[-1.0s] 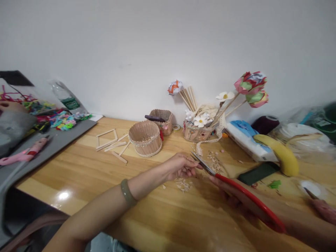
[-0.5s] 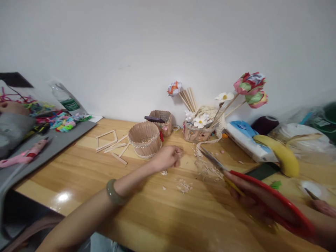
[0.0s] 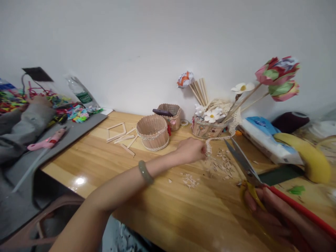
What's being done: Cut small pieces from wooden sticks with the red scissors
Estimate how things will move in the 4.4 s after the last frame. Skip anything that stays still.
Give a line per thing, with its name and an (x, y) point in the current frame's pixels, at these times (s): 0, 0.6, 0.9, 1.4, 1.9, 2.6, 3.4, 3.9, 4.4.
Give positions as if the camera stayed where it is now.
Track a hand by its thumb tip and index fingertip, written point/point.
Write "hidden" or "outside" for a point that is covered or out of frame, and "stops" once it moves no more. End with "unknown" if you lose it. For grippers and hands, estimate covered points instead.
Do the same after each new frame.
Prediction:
red and yellow scissors: (250, 171) (253, 164) (254, 160) (261, 161) (259, 167) (257, 165) (237, 169) (231, 174) (230, 173)
small wooden stick piece: hidden hidden (218, 160) (223, 161) (219, 166) (219, 162) (220, 152) (213, 139) (212, 141)
left hand: (204, 157)/(205, 155) (206, 152)/(207, 150) (219, 158)/(219, 159) (221, 161)/(225, 163) (217, 167)/(222, 164) (219, 160)/(218, 161) (220, 154)/(215, 149) (218, 143)/(203, 133) (216, 144)/(199, 135)

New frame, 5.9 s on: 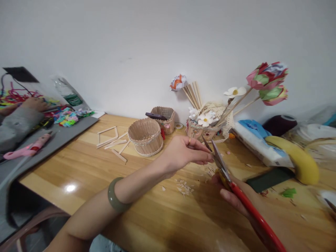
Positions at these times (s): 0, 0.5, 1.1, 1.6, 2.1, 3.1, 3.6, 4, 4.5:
red and yellow scissors: (229, 182) (230, 183) (230, 183) (229, 183) (233, 183) (272, 180) (269, 180) (267, 181) (261, 179)
small wooden stick piece: (213, 155) (214, 157) (213, 156) (211, 156) (214, 159) (225, 181) stops
left hand: (216, 159)/(211, 156) (217, 160)/(213, 156) (217, 159)/(211, 157) (217, 159)/(210, 156) (216, 159)/(211, 157) (228, 186)/(220, 179) (225, 181)/(223, 179) (223, 183)/(223, 181) (223, 178)/(223, 178)
right hand: (216, 186)/(221, 194) (213, 187)/(223, 197) (213, 186)/(227, 199) (213, 188)/(229, 201) (217, 187)/(234, 203) (224, 180)/(234, 180) (223, 181)/(233, 182) (220, 182)/(231, 183) (220, 181)/(230, 187)

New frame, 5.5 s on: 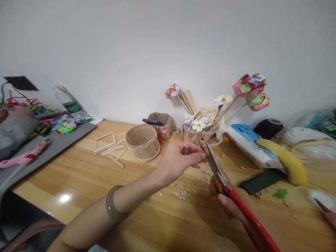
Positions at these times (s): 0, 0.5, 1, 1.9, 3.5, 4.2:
red and yellow scissors: (223, 185) (223, 184) (222, 185) (221, 186) (252, 179) (262, 186)
small wooden stick piece: (206, 155) (205, 156) (204, 156) (202, 154) (218, 181) (222, 189)
left hand: (208, 155)/(204, 156) (207, 155)/(204, 157) (207, 155)/(204, 158) (204, 156)/(202, 157) (220, 181)/(217, 182) (225, 192)/(223, 179)
right hand: (216, 195)/(218, 204) (214, 191)/(226, 205) (208, 190)/(224, 204) (207, 191)/(216, 204) (216, 182)/(224, 185) (220, 186)/(224, 190)

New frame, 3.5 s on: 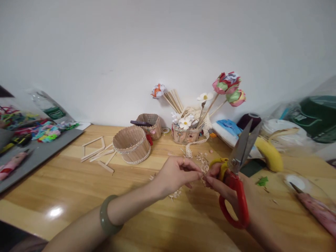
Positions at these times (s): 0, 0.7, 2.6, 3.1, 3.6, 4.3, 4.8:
red and yellow scissors: (233, 170) (242, 175) (212, 181) (212, 180) (212, 180) hidden hidden
small wooden stick piece: (204, 176) (207, 183) (189, 150) (188, 151) (188, 151) hidden hidden
left hand: (205, 175)/(203, 176) (209, 185)/(207, 173) (191, 151)/(189, 151) (190, 151)/(188, 152) (190, 152)/(189, 152) (181, 164)/(185, 166) (185, 166)/(188, 167)
right hand: (202, 177)/(210, 178) (205, 180)/(210, 183) (198, 189)/(207, 195) unknown

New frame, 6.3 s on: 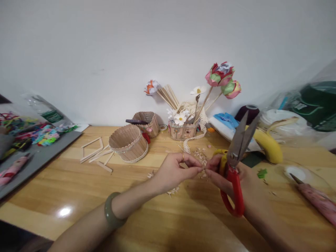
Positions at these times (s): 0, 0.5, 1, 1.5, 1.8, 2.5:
red and yellow scissors: (233, 165) (234, 164) (230, 164) (227, 164) (208, 171) (197, 174)
small wooden stick piece: (204, 169) (204, 170) (201, 170) (198, 163) (186, 142) (187, 146)
left hand: (204, 170)/(201, 169) (204, 171)/(200, 172) (199, 172)/(202, 171) (197, 161)/(196, 161) (186, 143)/(184, 144) (187, 146)/(184, 147)

